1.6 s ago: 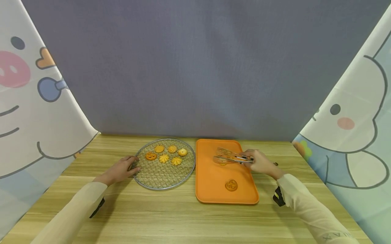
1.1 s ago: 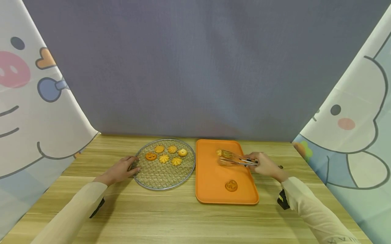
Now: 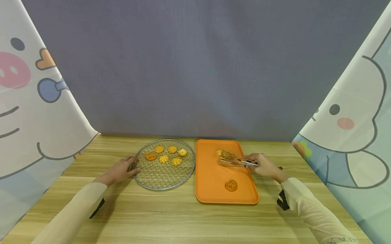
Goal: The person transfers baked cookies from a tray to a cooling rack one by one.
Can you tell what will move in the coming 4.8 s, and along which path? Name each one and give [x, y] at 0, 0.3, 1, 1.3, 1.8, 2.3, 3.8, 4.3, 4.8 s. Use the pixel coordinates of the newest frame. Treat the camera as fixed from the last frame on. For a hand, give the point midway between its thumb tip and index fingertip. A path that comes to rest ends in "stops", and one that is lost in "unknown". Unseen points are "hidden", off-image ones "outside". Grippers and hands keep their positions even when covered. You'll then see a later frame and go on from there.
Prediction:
metal tongs: [239, 161] [239, 161] [239, 160] [238, 159] [229, 159] [213, 158] [171, 160] [167, 162] [167, 162]
pale cookie with dark center: [225, 159] [225, 159] [224, 157] [222, 157] [212, 156] [196, 157] [154, 162] [151, 164] [151, 164]
right hand: [247, 166] [246, 166] [246, 165] [244, 163] [234, 162] [217, 162] [174, 163] [170, 163] [169, 164]

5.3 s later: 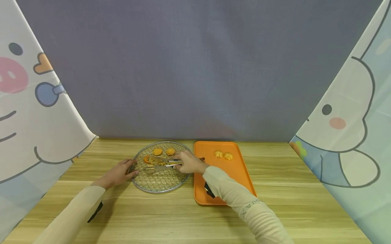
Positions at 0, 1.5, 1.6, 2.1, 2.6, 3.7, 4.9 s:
metal tongs: [167, 164] [203, 154] [206, 154] [220, 155] [230, 153] stops
right hand: [169, 164] [207, 158] [210, 158] [225, 156] [235, 157] stops

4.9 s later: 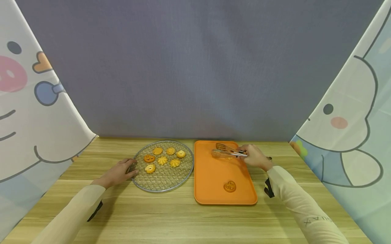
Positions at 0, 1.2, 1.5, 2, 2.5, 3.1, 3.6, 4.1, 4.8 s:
metal tongs: [233, 152] [211, 156] [205, 158] [191, 161] [180, 165] [180, 165] [180, 165] [186, 163] [207, 162]
yellow star-shaped cookie: [218, 151] [195, 156] [187, 160] [173, 164] [162, 168] stops
right hand: [238, 156] [215, 159] [208, 161] [195, 163] [183, 167] [183, 167] [183, 167] [189, 165] [212, 165]

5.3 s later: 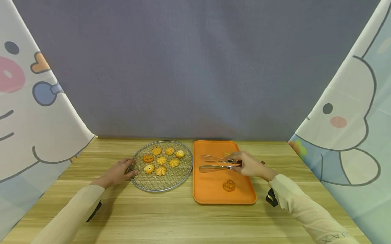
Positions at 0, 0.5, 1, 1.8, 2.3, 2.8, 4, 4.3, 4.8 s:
metal tongs: [223, 164] [235, 166] [243, 169] [250, 177] [251, 178] [250, 178] [246, 176] stops
right hand: [228, 166] [240, 169] [248, 172] [256, 181] [257, 182] [257, 181] [254, 180] stops

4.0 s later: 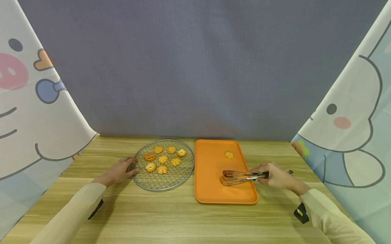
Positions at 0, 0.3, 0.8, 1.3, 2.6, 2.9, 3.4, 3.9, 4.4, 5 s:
metal tongs: [247, 176] [247, 177] [247, 176] [246, 174] [208, 163] [201, 163] [195, 163] [196, 163] [203, 158] [221, 155]
brown smiley-face cookie: [226, 180] [226, 179] [226, 179] [225, 177] [190, 167] [183, 167] [178, 169] stops
right hand: [255, 180] [255, 180] [254, 180] [253, 178] [213, 165] [205, 165] [200, 165] [201, 166] [208, 161] [225, 159]

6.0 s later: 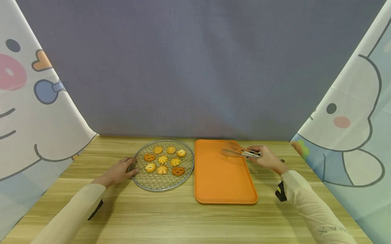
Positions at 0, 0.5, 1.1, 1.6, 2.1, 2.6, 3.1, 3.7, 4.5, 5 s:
metal tongs: [243, 152] [246, 154] [246, 155] [245, 154] [245, 154] [243, 154] [243, 154] [244, 154] [239, 155] [227, 157]
yellow star-shaped cookie: hidden [230, 154] [230, 154] [230, 154] [230, 154] [228, 153] [228, 153] [228, 153] [223, 154] [211, 156]
right hand: [249, 156] [253, 158] [253, 159] [252, 158] [252, 158] [251, 158] [251, 158] [250, 159] [244, 158] [232, 160]

